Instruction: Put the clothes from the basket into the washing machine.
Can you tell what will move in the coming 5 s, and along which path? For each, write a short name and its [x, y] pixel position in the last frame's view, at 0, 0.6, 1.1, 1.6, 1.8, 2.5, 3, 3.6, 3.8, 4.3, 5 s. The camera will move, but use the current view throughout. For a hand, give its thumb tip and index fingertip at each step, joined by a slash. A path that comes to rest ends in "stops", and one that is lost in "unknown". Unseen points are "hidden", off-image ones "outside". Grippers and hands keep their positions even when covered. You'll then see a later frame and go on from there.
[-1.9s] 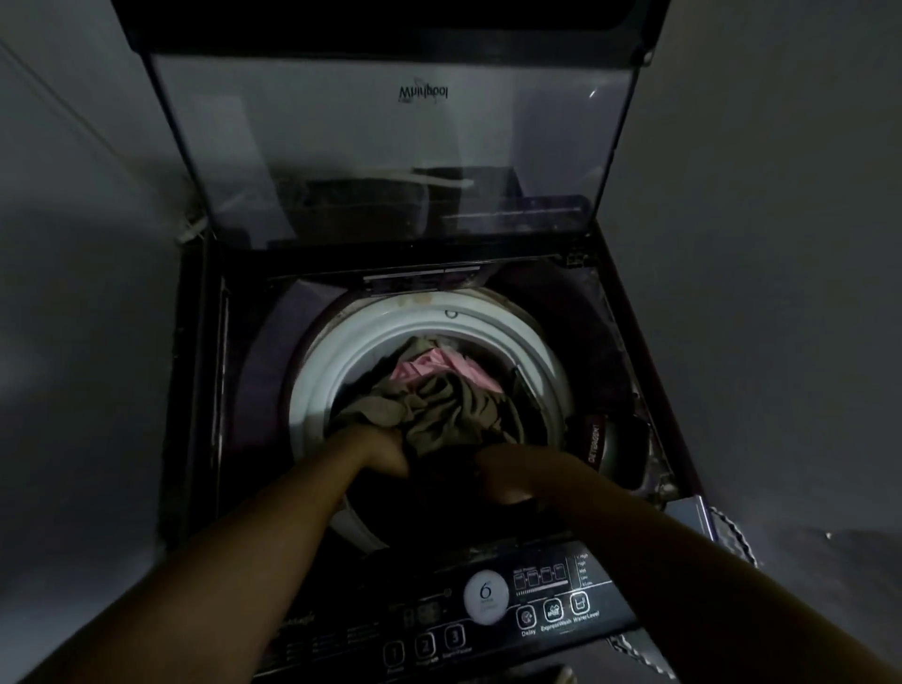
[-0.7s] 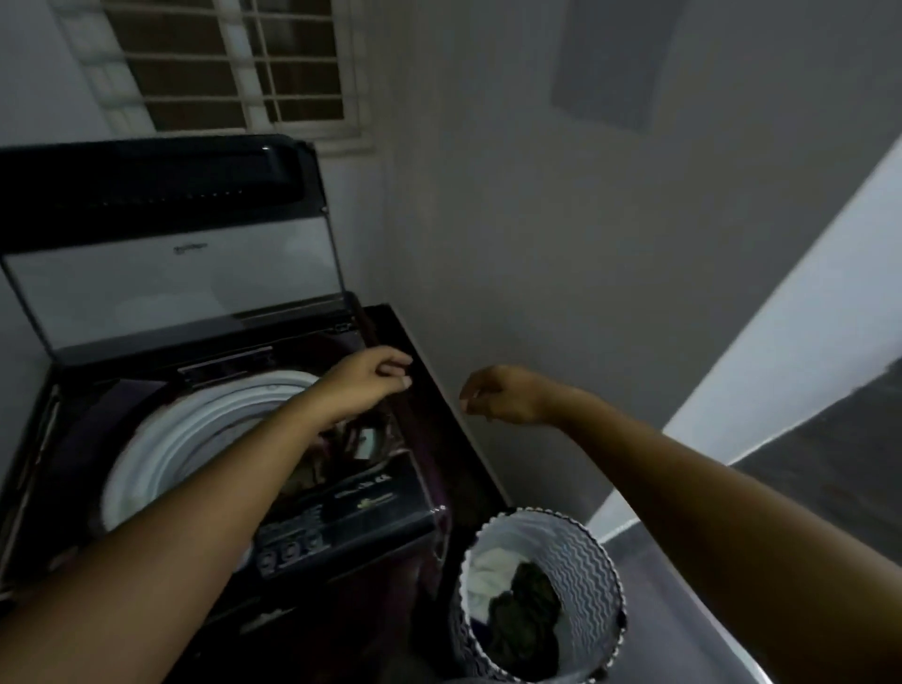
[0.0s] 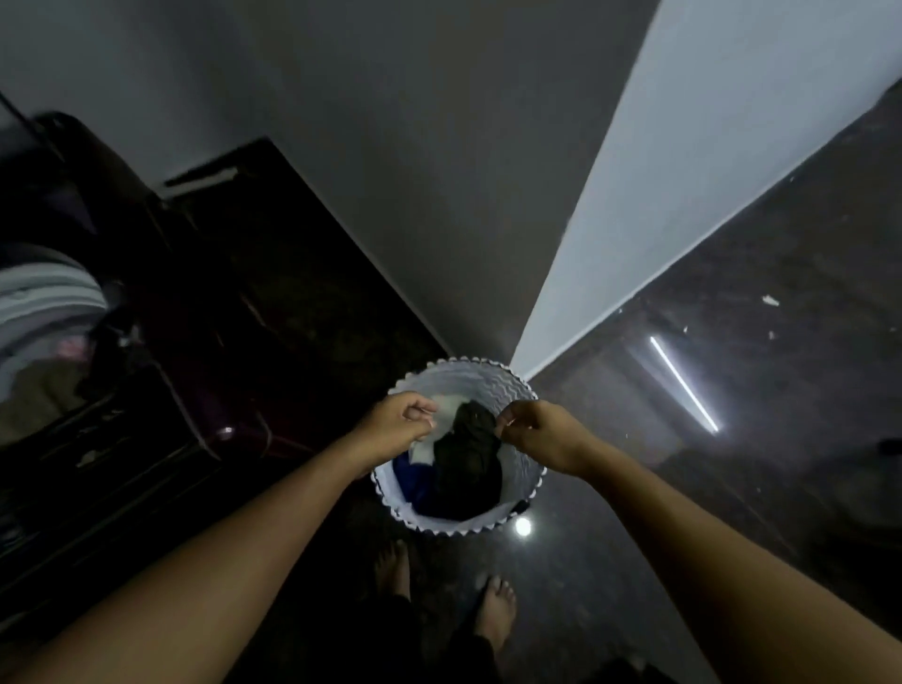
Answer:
dark olive garment with white lettering: [465, 458] [465, 458] [472, 441] [461, 461] [459, 457] [486, 356] outside outside outside [72, 391] [99, 393]
left hand: [429, 425]/[437, 412] [452, 447]/[451, 441] [461, 469]/[475, 470] [440, 439]/[443, 440] [436, 432]/[441, 434] [398, 328]/[422, 305] unknown
right hand: [504, 434]/[501, 435] [468, 460]/[473, 454] [474, 457]/[477, 457] [464, 469]/[469, 468] [464, 445]/[468, 448] [555, 369]/[548, 306] unknown

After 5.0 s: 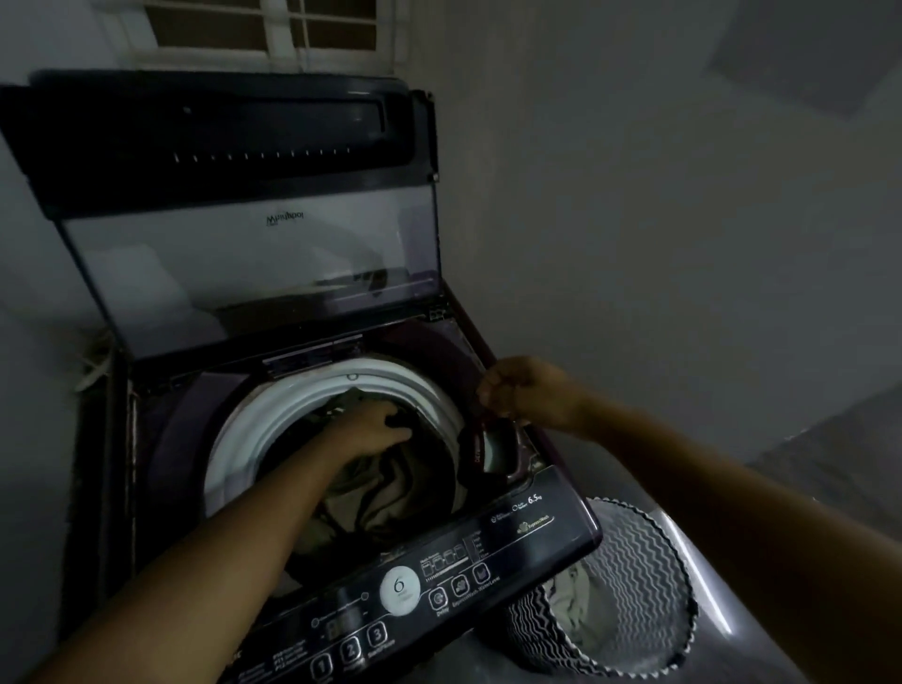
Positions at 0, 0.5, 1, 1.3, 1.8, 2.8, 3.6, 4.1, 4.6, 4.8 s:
dark olive garment with white lettering: [383, 465] [331, 436] stops
off-white towel: [578, 604] [578, 604] [578, 604] [578, 604] [565, 572] [612, 570] [768, 563] [878, 570] outside outside
left hand: [415, 432]/[401, 421] [648, 412]/[641, 397] [694, 509]/[686, 499] [614, 555]/[612, 548] [562, 559]/[533, 542] [631, 574]/[622, 560] [722, 559]/[730, 544] [763, 543]/[700, 454] [879, 491]/[819, 450] [827, 480]/[832, 448]
right hand: [500, 403]/[485, 402] [683, 428]/[676, 429] [746, 520]/[739, 524] [664, 569]/[664, 569] [579, 591]/[578, 585] [639, 594]/[634, 549] [821, 503]/[824, 494] outside/[898, 467] outside outside

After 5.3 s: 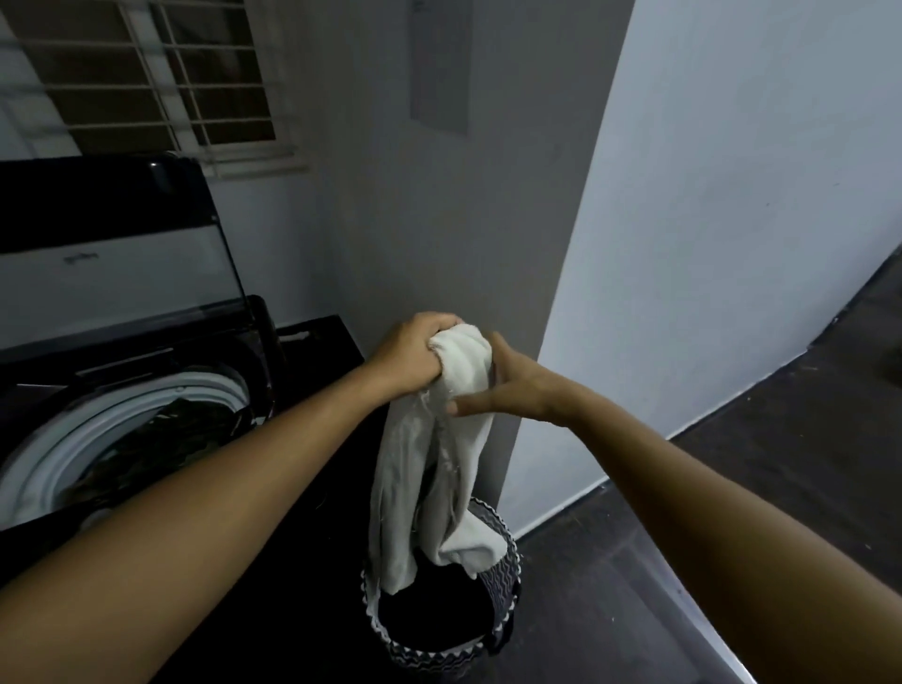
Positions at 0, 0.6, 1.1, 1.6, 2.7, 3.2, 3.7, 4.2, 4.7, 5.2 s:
off-white towel: [434, 451] [457, 438] [429, 436] [381, 290] [68, 379] [123, 457] [170, 484] [147, 492] [167, 477] [167, 477]
left hand: [453, 350]/[472, 343] [436, 412]/[423, 335] [469, 388]/[435, 330] [371, 169]/[369, 170] outside/[4, 393] [88, 456]/[84, 432] [131, 502]/[135, 476] [124, 493]/[131, 486] [208, 355]/[221, 344] [390, 384]/[391, 374]
right hand: [449, 409]/[464, 338] [474, 331]/[459, 315] [464, 300]/[440, 286] [392, 426]/[413, 349] [93, 314]/[121, 307] [137, 445]/[162, 405] [173, 501]/[199, 463] [149, 482]/[189, 462] [223, 368]/[246, 360] [414, 403]/[423, 394]

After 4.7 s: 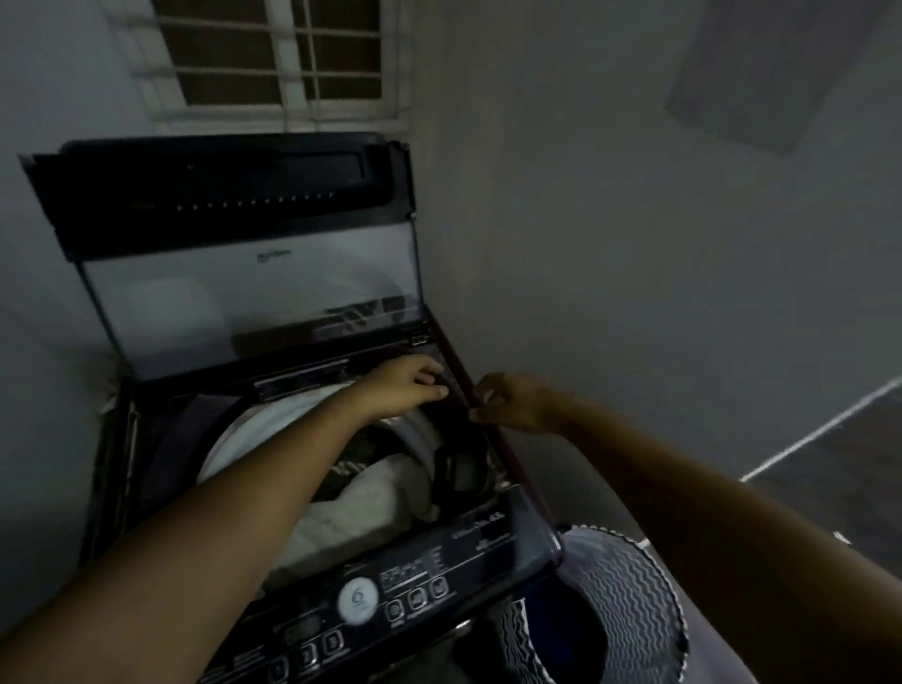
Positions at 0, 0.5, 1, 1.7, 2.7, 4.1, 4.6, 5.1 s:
shiny royal blue shirt: [564, 632] [564, 632] [564, 632] [551, 623] [625, 606] outside outside outside
left hand: [445, 395]/[442, 376] [646, 446]/[629, 427] [614, 557]/[605, 546] [546, 608]/[508, 600] [598, 610]/[594, 579] outside unknown
right hand: [473, 417]/[481, 403] [675, 472]/[666, 455] [660, 577]/[652, 568] [563, 608]/[563, 620] [636, 610]/[627, 596] outside/[867, 440] unknown

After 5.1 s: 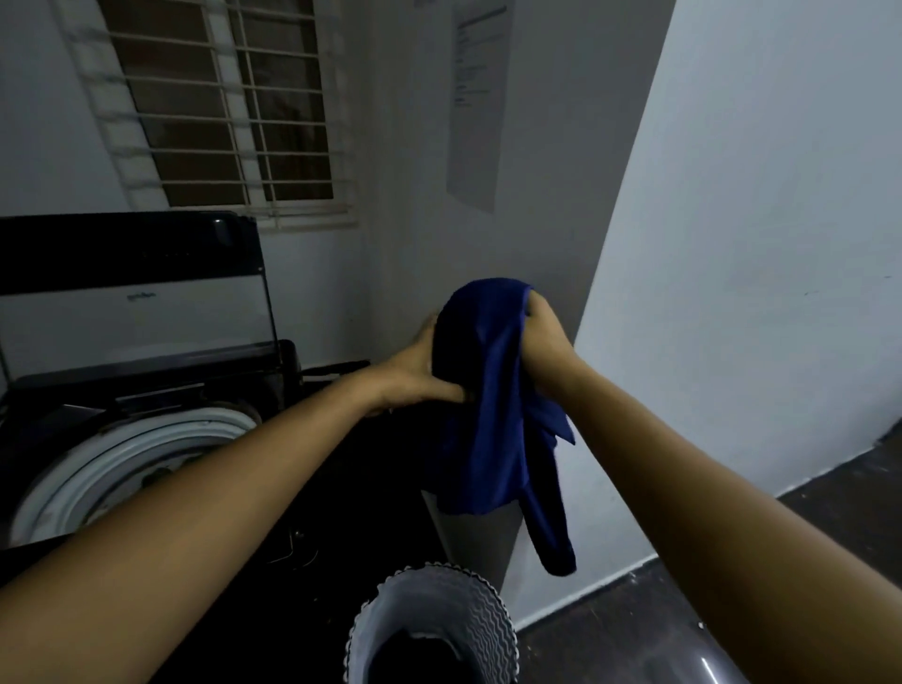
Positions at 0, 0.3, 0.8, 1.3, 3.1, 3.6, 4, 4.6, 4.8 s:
shiny royal blue shirt: [490, 402] [476, 371] [317, 279] [122, 344] [196, 482] [175, 475] stops
left hand: [476, 402]/[452, 313] [470, 340]/[453, 308] [298, 237]/[274, 206] [46, 313]/[42, 294] [172, 482]/[161, 491] [193, 415]/[204, 409] [321, 405]/[331, 398] [428, 527]/[432, 520] [426, 575]/[428, 570]
right hand: [499, 308]/[493, 296] [512, 313]/[490, 281] [338, 383]/[336, 345] [189, 306]/[180, 310] [209, 482]/[224, 488] [203, 424]/[220, 415] [362, 422]/[377, 413] [469, 543]/[473, 543] [463, 591]/[466, 583]

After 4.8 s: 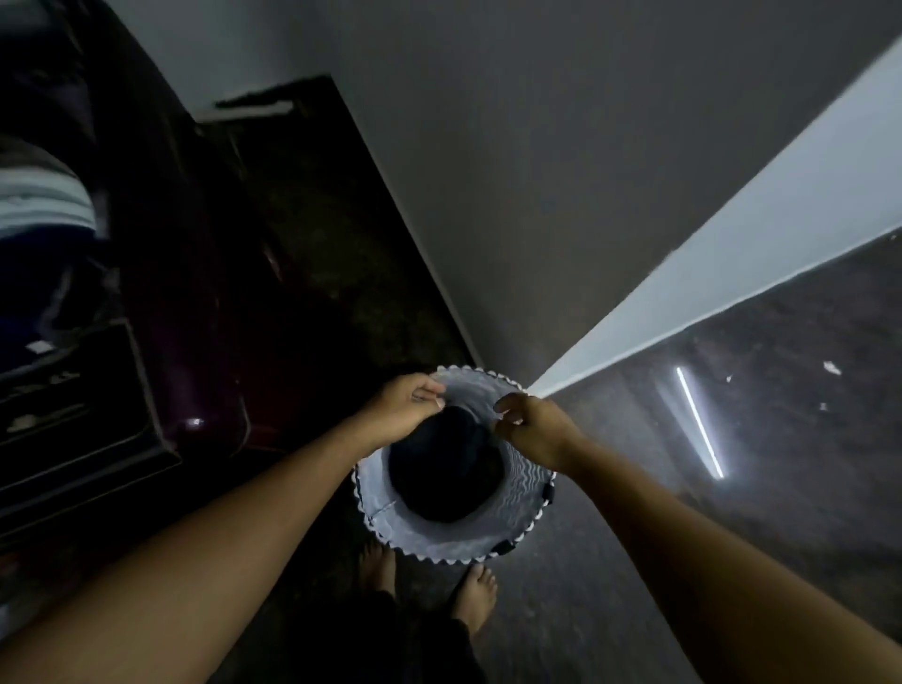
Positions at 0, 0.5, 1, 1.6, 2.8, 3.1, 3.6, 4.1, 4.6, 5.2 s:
dark pinstriped shirt: [445, 465] [445, 465] [442, 452] [443, 450] [627, 303] hidden hidden hidden outside outside
left hand: [440, 407]/[443, 396] [436, 437]/[429, 428] [440, 433]/[432, 432] [431, 440]/[420, 441] [512, 83]/[562, 3] unknown
right hand: [495, 427]/[496, 410] [460, 456]/[468, 449] [451, 438]/[482, 441] [452, 457]/[450, 455] [689, 405]/[746, 150] [573, 235]/[597, 106] unknown

